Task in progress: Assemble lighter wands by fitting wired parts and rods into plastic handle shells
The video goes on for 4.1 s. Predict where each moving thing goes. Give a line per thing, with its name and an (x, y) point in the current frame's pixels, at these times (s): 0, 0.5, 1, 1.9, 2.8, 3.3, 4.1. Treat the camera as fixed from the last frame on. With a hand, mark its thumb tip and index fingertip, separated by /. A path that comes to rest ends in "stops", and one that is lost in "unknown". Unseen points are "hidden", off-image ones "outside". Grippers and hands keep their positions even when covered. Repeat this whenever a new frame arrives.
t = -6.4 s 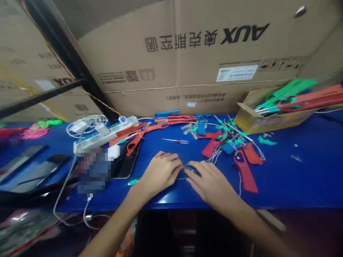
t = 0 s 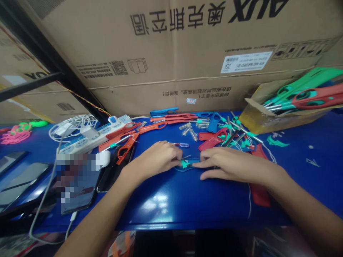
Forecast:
clear lighter gas tank: hidden hidden hidden hidden hidden (171, 131) (180, 133)
left hand: (181, 164)/(177, 165) (182, 163)/(178, 163) (180, 160)/(177, 162) (180, 146)/(181, 145) (186, 134)/(184, 135) (172, 136)/(174, 134) (182, 137)/(179, 133)
right hand: (201, 179)/(198, 174) (201, 179)/(198, 174) (190, 172)/(184, 164) (199, 137)/(192, 135) (194, 143)/(194, 147) (191, 146)/(189, 148) (188, 148)/(191, 149)

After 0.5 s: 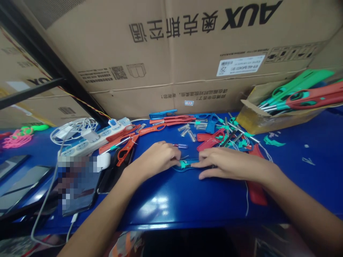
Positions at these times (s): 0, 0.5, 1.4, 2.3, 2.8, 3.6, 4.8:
clear lighter gas tank: hidden hidden hidden hidden (170, 133) (178, 134) (179, 139)
left hand: (180, 164)/(176, 164) (179, 161)/(175, 163) (178, 147)/(179, 146) (184, 135)/(182, 136) (171, 137)/(172, 136) (180, 138)/(177, 134) (183, 141)/(179, 138)
right hand: (199, 179)/(196, 174) (188, 172)/(183, 165) (196, 138)/(191, 136) (192, 144)/(192, 148) (189, 147)/(187, 149) (186, 149)/(189, 150) (190, 136)/(189, 135)

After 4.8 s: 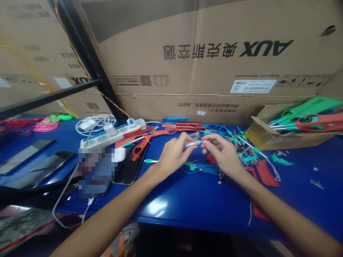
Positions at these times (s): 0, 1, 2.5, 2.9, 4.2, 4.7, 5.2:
clear lighter gas tank: (192, 143) (194, 145) (198, 148) stops
left hand: (195, 146)/(192, 143) (196, 146)/(192, 144) (198, 150)/(196, 148) (199, 151)/(198, 150) (202, 154)/(201, 149) stops

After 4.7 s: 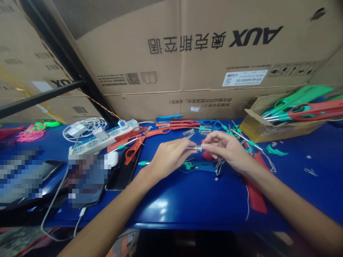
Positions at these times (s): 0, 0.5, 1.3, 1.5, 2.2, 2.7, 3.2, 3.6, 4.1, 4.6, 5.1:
clear lighter gas tank: (195, 148) (194, 148) (197, 149) (197, 149) (198, 150) (198, 151) (196, 150) (195, 145) (199, 147) (201, 160) (202, 160)
left hand: (196, 152)/(194, 148) (196, 152)/(195, 147) (196, 154)/(198, 150) (197, 153)/(198, 150) (197, 153)/(199, 150) (195, 153)/(198, 151) (193, 153)/(197, 150) (195, 150)/(197, 144) (195, 147)/(200, 141) (193, 159)/(191, 161) (193, 159)/(196, 161)
right hand: (202, 146)/(206, 144) (203, 147)/(207, 145) (204, 149)/(204, 150) (205, 148)/(205, 149) (206, 148)/(205, 151) (205, 150)/(205, 153) (203, 148)/(203, 153) (211, 138)/(201, 132) (201, 153)/(199, 156) (204, 167)/(202, 165) (206, 163)/(204, 162)

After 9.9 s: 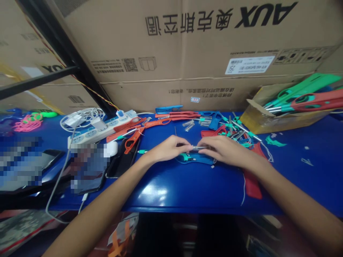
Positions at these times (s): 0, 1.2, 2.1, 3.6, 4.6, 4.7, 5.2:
blue lighter shell with metal rod: (190, 158) (190, 158) (188, 180) (195, 179) (191, 177) (191, 174) (192, 173)
small green trigger piece: (186, 157) (186, 158) (186, 179) hidden (188, 176) (188, 172) (189, 173)
clear lighter gas tank: (198, 148) (202, 156) (201, 178) (201, 177) (202, 175) (205, 172) (208, 171)
left hand: (193, 149)/(193, 152) (180, 150)/(180, 150) (183, 186)/(180, 177) (189, 187)/(195, 177) (180, 184)/(184, 169) (175, 181)/(177, 167) (177, 181)/(176, 170)
right hand: (200, 151)/(200, 151) (203, 158)/(200, 158) (210, 180)/(203, 178) (204, 185)/(202, 179) (206, 181)/(202, 175) (205, 180)/(203, 172) (235, 157)/(228, 146)

